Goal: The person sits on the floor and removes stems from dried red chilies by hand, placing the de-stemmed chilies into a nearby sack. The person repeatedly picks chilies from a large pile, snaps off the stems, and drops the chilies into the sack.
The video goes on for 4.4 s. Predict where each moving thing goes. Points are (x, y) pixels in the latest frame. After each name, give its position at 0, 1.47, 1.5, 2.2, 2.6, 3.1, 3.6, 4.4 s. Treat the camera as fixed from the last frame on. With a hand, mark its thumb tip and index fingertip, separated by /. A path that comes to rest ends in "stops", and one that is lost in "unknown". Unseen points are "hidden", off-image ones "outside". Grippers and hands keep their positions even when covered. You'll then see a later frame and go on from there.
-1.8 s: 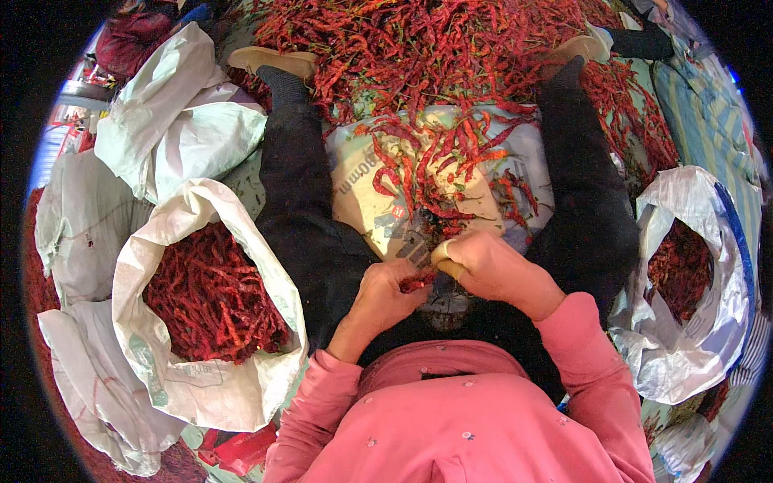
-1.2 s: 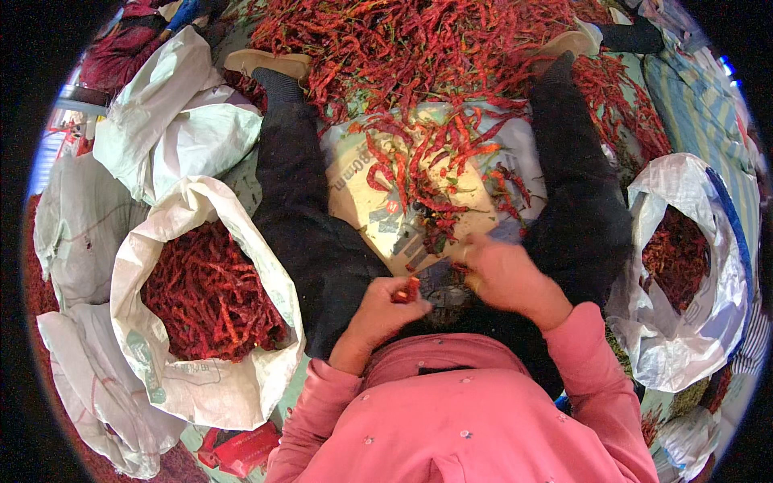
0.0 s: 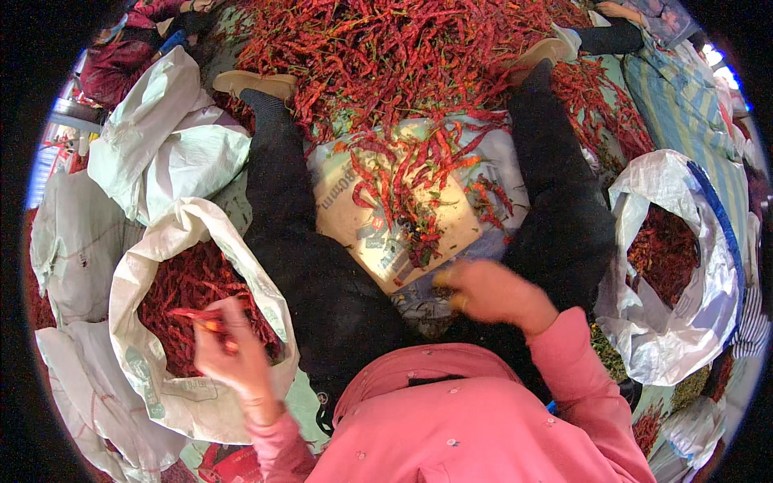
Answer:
large handful of dried red chilies: hidden (352, 162) (348, 163) (376, 182) (383, 178) (384, 189) (370, 192) (367, 217)
left hand: (233, 299)/(225, 301) (359, 145)/(356, 144) (351, 144)/(350, 143) (392, 189)/(387, 182) (406, 174)/(406, 167) (408, 190)/(407, 180) (386, 175)/(387, 168) (357, 175)/(360, 179)
right hand: (463, 286)/(452, 277) (416, 160)/(432, 159) (415, 162)/(433, 162) (413, 190)/(413, 172) (412, 195)/(411, 163) (409, 141)/(401, 148) (406, 184)/(405, 189) (414, 207)/(403, 212)

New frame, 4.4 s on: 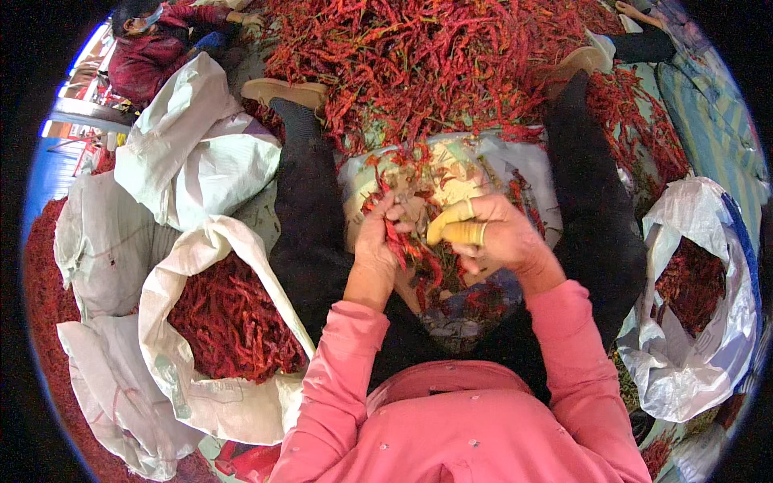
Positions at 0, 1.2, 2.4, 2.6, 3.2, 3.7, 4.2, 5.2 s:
large handful of dried red chilies: (401, 234) (404, 221) (404, 237) (406, 237) (428, 251) (435, 264) (438, 268) (445, 257)
left hand: (392, 191)/(395, 195) (390, 187)/(401, 188) (412, 211)/(410, 205) (414, 214)/(413, 207) (427, 225)/(428, 218) (447, 251)/(446, 230) (452, 248)/(451, 229) (446, 260)/(446, 246)
right hand: (447, 233)/(436, 237) (446, 227)/(443, 215) (485, 199)/(473, 194) (488, 197)/(476, 191) (461, 219)/(455, 207) (455, 236)/(451, 231) (459, 241)/(461, 236) (469, 256)/(464, 245)

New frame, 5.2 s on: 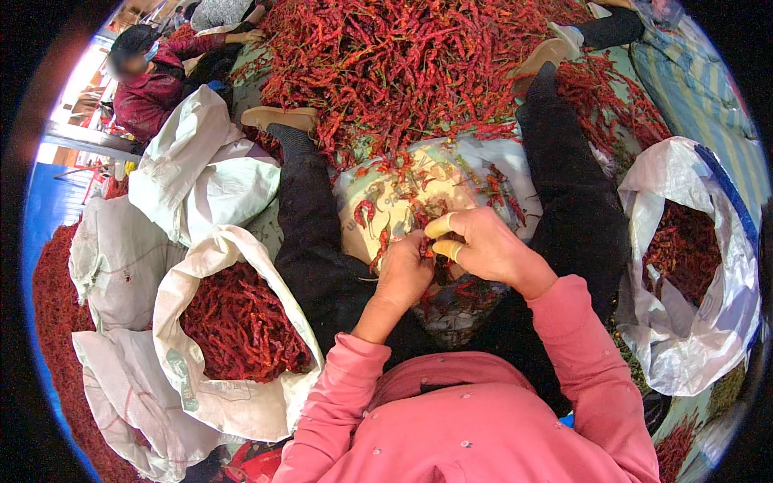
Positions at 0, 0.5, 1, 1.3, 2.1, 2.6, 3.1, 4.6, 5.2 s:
large handful of dried red chilies: (426, 250) (429, 234) (379, 246) (384, 246) (408, 259) (412, 253) (358, 248) (407, 244) (418, 261)
left hand: (432, 255)/(430, 242) (431, 255)/(425, 250) (375, 221)/(381, 215) (370, 217)/(380, 210) (401, 227)/(406, 226) (396, 228)/(402, 227) (340, 227)/(350, 221) (407, 223)/(405, 220) (403, 237)/(405, 237)
right hand: (444, 244)/(439, 234) (456, 241)/(457, 237) (459, 233)/(459, 226) (419, 268)/(414, 262) (425, 282)/(424, 282) (434, 278)/(430, 280) (439, 258)/(428, 261) (431, 257)/(430, 251) (429, 327)/(425, 330)

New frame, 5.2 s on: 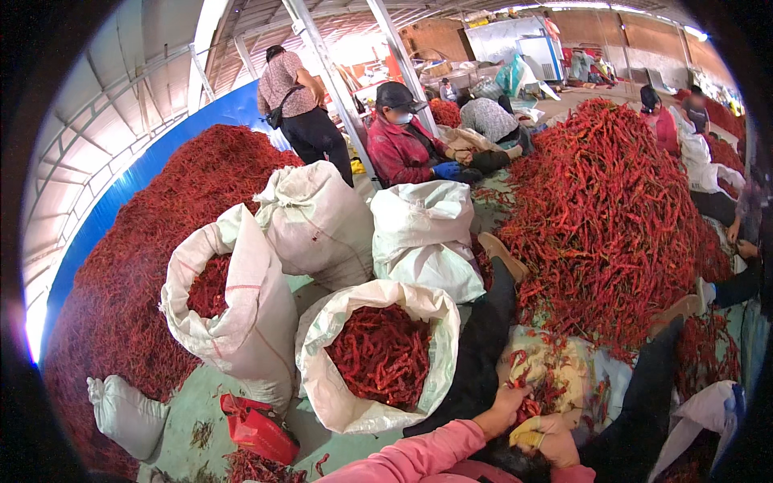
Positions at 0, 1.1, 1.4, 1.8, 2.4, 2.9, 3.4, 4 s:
large handful of dried red chilies: (527, 406) (522, 406) (525, 403) (527, 403) (519, 406) (509, 396) (526, 408) (526, 417)
left hand: (531, 385)/(531, 386) (527, 387)/(534, 389) (531, 386)/(535, 386) (538, 392)/(539, 385) (524, 387)/(531, 388) (513, 377)/(516, 376) (539, 408)/(540, 397) (535, 424)/(541, 408)
right hand: (519, 435)/(514, 436) (544, 409)/(549, 398) (534, 415)/(538, 407) (539, 416)/(541, 411) (544, 414)/(538, 414) (527, 431)/(526, 433) (545, 414)/(545, 413) (541, 413)/(541, 413)

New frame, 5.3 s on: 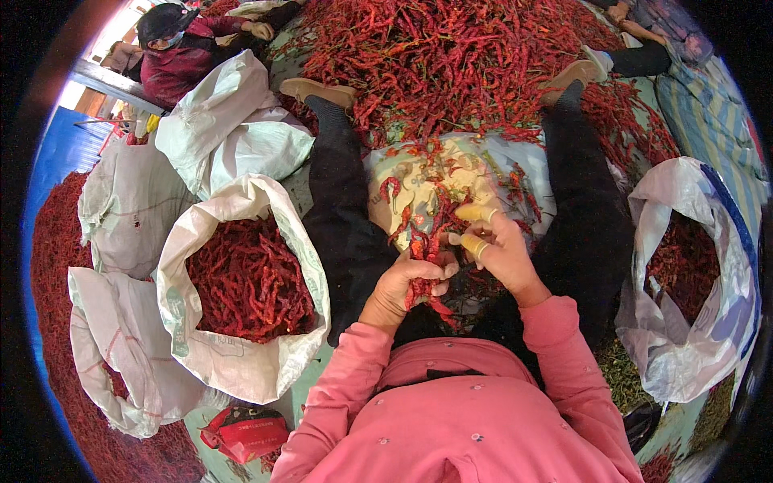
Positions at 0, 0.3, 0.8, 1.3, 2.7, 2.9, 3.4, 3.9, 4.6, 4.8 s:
large handful of dried red chilies: (424, 278) (422, 278) (428, 275) (436, 263) hidden hidden hidden hidden hidden hidden
long dried red chili: hidden hidden hidden hidden (435, 272) (435, 272) (435, 272) (435, 272) (407, 262) (430, 291)
left hand: (440, 271)/(455, 241) (428, 279)/(450, 237) (441, 278)/(457, 231) (448, 263)/(451, 220) (225, 323)/(223, 314) (258, 325)/(236, 307) (220, 268)/(199, 257) (399, 292)/(396, 279) (439, 265)/(441, 263) (437, 278)/(437, 271)
right hand: (462, 240)/(459, 217) (445, 260)/(442, 254) (451, 259)/(447, 257) (457, 250)/(456, 246) (532, 208)/(526, 208) (535, 209)/(527, 208) (523, 229)/(524, 237) (451, 257)/(446, 253) (447, 279)/(445, 280) (447, 279)/(447, 274)

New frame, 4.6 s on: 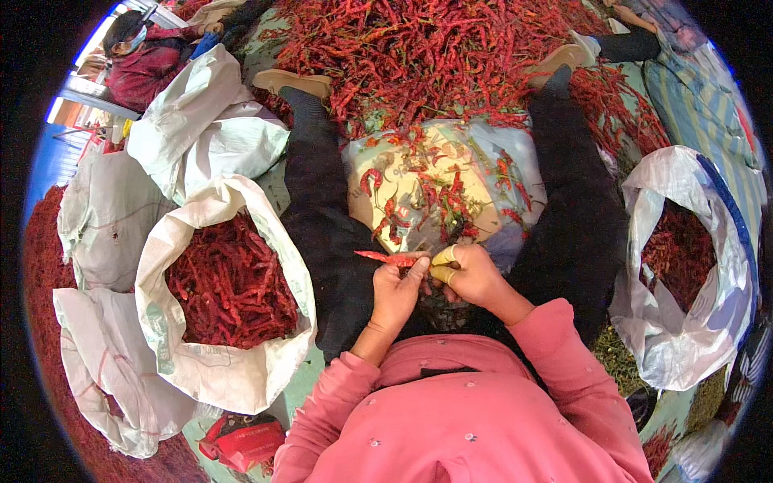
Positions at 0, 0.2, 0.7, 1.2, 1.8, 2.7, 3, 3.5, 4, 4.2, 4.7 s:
long dried red chili: (393, 258) (419, 288) hidden hidden hidden hidden hidden hidden hidden hidden hidden
short red chili piece: hidden hidden hidden hidden (456, 244) (401, 258) (388, 255) (363, 233) hidden hidden hidden
curled dried red chili: (371, 180) (371, 180) (371, 180) (371, 180) (371, 180) (371, 180) (371, 180) (371, 180) (366, 176) (366, 179) (396, 197)
left hand: (426, 260)/(429, 258) (425, 274)/(425, 267) (231, 295)/(212, 283) (444, 234)/(433, 230) (447, 249)/(450, 242) (399, 241)/(404, 240) (392, 238)/(398, 232) (379, 224)/(382, 223) (372, 171)/(362, 167) (377, 180)/(367, 179) (399, 191)/(398, 192)
right hand: (436, 274)/(433, 275) (435, 274)/(436, 268) (485, 241)/(482, 238) (477, 244)/(475, 234) (462, 248)/(454, 237) (473, 184)/(478, 183) (463, 177)/(469, 180) (458, 181)/(461, 171) (480, 193)/(486, 187) (478, 195)/(481, 186) (452, 194)/(449, 190)

